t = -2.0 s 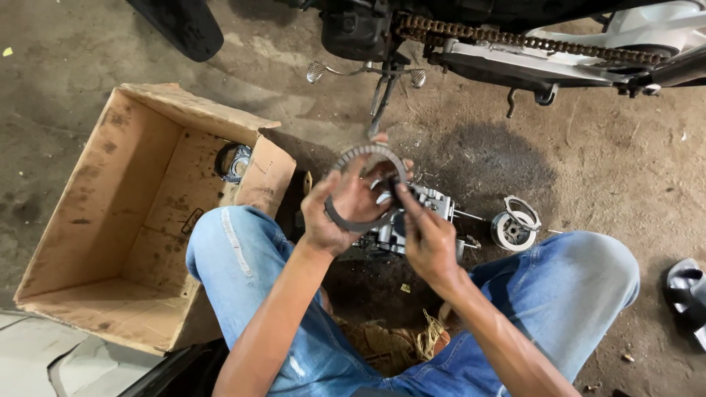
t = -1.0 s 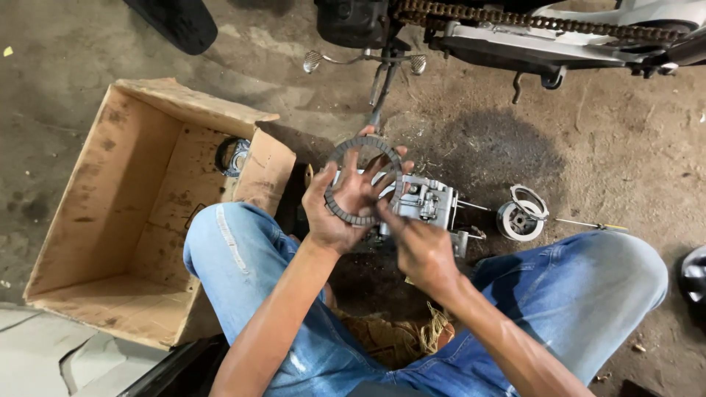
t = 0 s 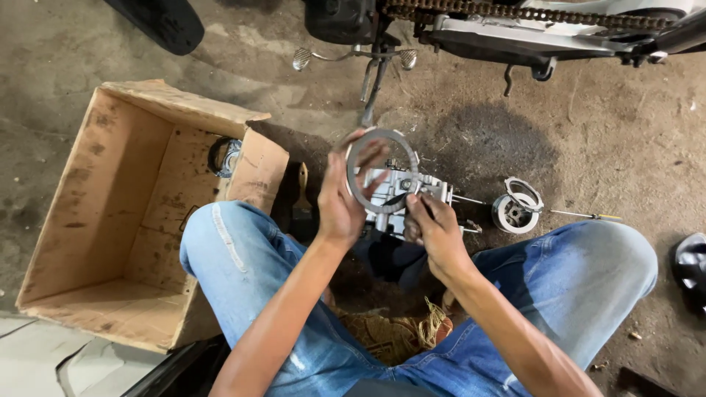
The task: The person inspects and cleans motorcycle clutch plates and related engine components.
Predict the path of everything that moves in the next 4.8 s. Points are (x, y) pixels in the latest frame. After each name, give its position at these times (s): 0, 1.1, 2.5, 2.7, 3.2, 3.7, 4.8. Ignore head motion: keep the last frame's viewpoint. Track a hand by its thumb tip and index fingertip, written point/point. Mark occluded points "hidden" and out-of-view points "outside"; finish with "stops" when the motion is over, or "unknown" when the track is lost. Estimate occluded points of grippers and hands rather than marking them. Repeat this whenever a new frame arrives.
gray clutch friction plate ring: (383, 171) (357, 173) (362, 171) (359, 173) (354, 170) (350, 174) (350, 178)
dark cleaning rag: (397, 251) (362, 222) (406, 218) (376, 226) (366, 208) (362, 202) (356, 217)
left hand: (330, 154)/(358, 132) (311, 156)/(360, 121) (318, 152)/(368, 123) (318, 154)/(364, 126) (308, 152)/(359, 119) stops
right hand: (412, 198)/(408, 211) (362, 245)/(364, 201) (397, 220)/(415, 195) (370, 236)/(375, 208) (371, 238)/(367, 202) (378, 229)/(365, 190) (374, 243)/(358, 206)

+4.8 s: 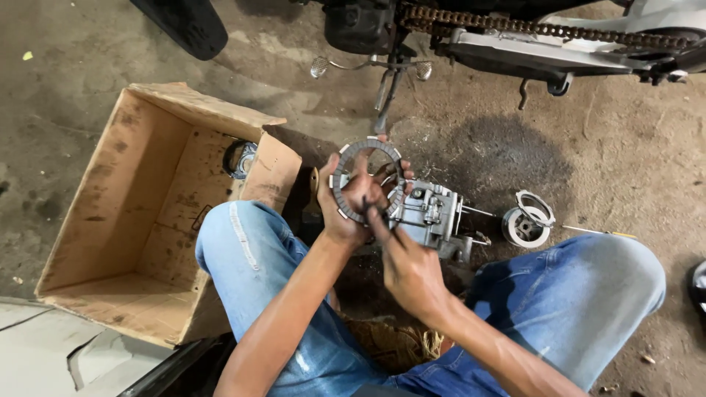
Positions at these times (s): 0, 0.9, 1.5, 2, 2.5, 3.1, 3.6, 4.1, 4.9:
dark cleaning rag: (372, 221) (375, 210) (375, 226) (373, 223) (377, 226) (370, 228) (378, 225) (376, 236) (376, 239)
left hand: (331, 156)/(383, 139) (334, 158)/(386, 139) (322, 153)/(375, 131) (323, 156)/(378, 136) (321, 152)/(377, 134) (327, 161)/(374, 139) (333, 159)/(381, 141) (339, 166)/(377, 144) (328, 174)/(359, 143)
right hand: (389, 248)/(375, 210) (390, 243)/(377, 200) (386, 256)/(367, 220) (393, 247)/(379, 211) (390, 252)/(374, 214) (377, 262)/(376, 218) (383, 252)/(387, 208) (385, 244)/(381, 203) (384, 251)/(377, 214)

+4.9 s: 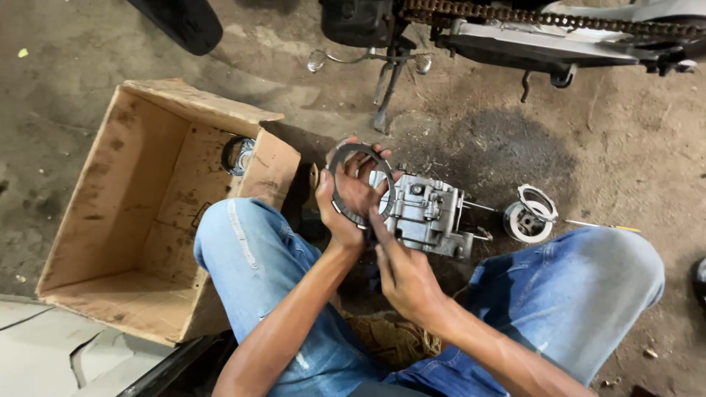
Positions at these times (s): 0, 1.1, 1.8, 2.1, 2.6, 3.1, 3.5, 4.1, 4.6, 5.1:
dark cleaning rag: (372, 237) (372, 216) (372, 229) (373, 253) (370, 255) (373, 244) (377, 243) (370, 250) (365, 250) (369, 241)
left hand: (322, 172)/(354, 140) (327, 177)/(355, 140) (330, 176)/(360, 141) (325, 169)/(359, 138) (309, 165)/(347, 135) (323, 171)/(377, 140) (318, 173)/(367, 134) (314, 171)/(363, 135) (314, 169)/(363, 139) (320, 172)/(373, 145)
right hand: (380, 249)/(373, 212) (392, 239)/(377, 217) (393, 254)/(371, 209) (389, 252)/(365, 210) (389, 255)/(360, 220) (391, 246)/(376, 205) (390, 248)/(376, 214) (386, 255)/(367, 217) (381, 253)/(358, 214) (382, 246)/(362, 209)

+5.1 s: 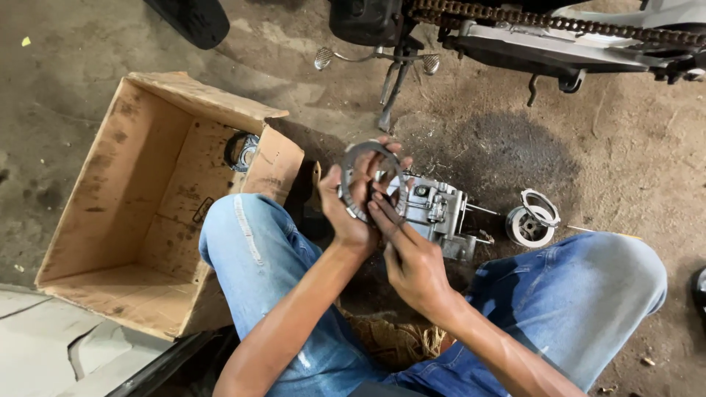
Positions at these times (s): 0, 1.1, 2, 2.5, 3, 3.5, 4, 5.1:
gray clutch friction plate ring: (372, 183) (368, 180) (374, 184) (380, 184) (367, 183) (368, 183) (377, 196) (370, 187)
dark cleaning rag: (378, 237) (379, 245) (381, 256) (391, 243) (380, 247) (377, 240) (384, 259) (380, 255)
left hand: (333, 166)/(385, 141) (322, 162)/(380, 136) (329, 163)/(387, 141) (341, 163)/(387, 139) (322, 155)/(373, 137) (322, 160)/(371, 139) (341, 176)/(375, 152) (331, 166)/(367, 143)
right hand: (391, 243)/(373, 205) (390, 240)/(373, 212) (392, 234)/(376, 208) (403, 231)/(404, 196) (389, 243)/(373, 217) (388, 248)/(374, 221) (395, 243)/(383, 215) (385, 245)/(372, 218)

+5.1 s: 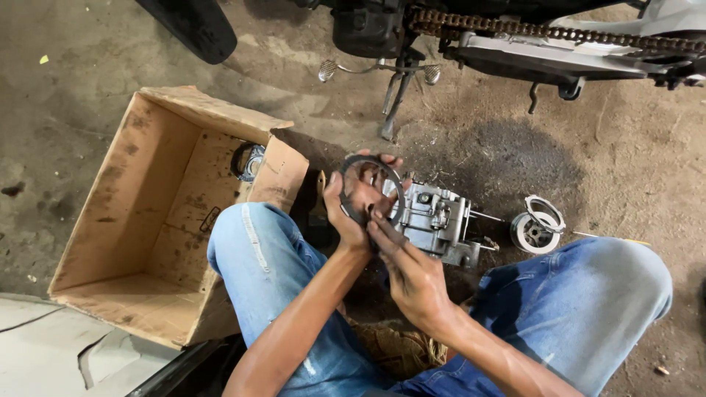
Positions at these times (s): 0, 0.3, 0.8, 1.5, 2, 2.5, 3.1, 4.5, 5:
gray clutch friction plate ring: (371, 195) (368, 196) (381, 203) (380, 202) (376, 204) (376, 201) (384, 206) (367, 195) (392, 198)
dark cleaning rag: (381, 262) (380, 264) (383, 261) (383, 262) (379, 270) (380, 271) (382, 272) (376, 264) (399, 257)
left hand: (332, 175)/(367, 153) (332, 178)/(365, 155) (348, 185)/(379, 159) (347, 186)/(377, 157) (340, 186)/(373, 161) (341, 185)/(375, 158) (349, 187)/(383, 163) (327, 179)/(359, 139) (340, 174)/(383, 148)
right hand: (386, 253)/(373, 226) (386, 257)/(371, 227) (390, 253)/(381, 221) (392, 257)/(384, 227) (388, 261)/(376, 234) (391, 259)/(372, 229) (389, 258)/(376, 229) (385, 261)/(371, 233) (411, 239)/(399, 220)

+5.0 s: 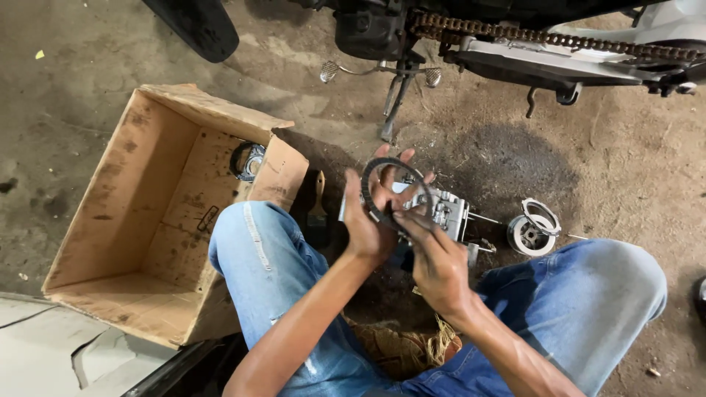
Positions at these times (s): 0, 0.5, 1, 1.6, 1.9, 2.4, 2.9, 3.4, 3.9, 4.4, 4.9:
gray clutch friction plate ring: (396, 195) (381, 188) (378, 188) (379, 191) (380, 190) (374, 186) (381, 191) (370, 185) (373, 190) (373, 194) (381, 198)
dark cleaning rag: (403, 254) (387, 257) (384, 257) (388, 263) (389, 261) (383, 262) (388, 254) (381, 256) (377, 257) (373, 265) (373, 263)
left hand: (344, 171)/(387, 146) (339, 167)/(379, 139) (342, 166)/(381, 140) (345, 172)/(378, 145) (345, 172)/(377, 142) (337, 169)/(368, 139) (346, 171)/(377, 143) (333, 169)/(362, 137) (343, 179)/(366, 139) (335, 162)/(364, 148) (342, 163)/(378, 153)
right hand: (414, 236)/(403, 217) (394, 243)/(381, 218) (389, 248)/(378, 219) (397, 244)/(384, 213) (396, 243)/(388, 210) (387, 254)/(375, 233) (402, 245)/(384, 209) (392, 249)/(376, 218) (387, 249)/(375, 217) (384, 257)/(369, 229) (377, 258)/(367, 229)

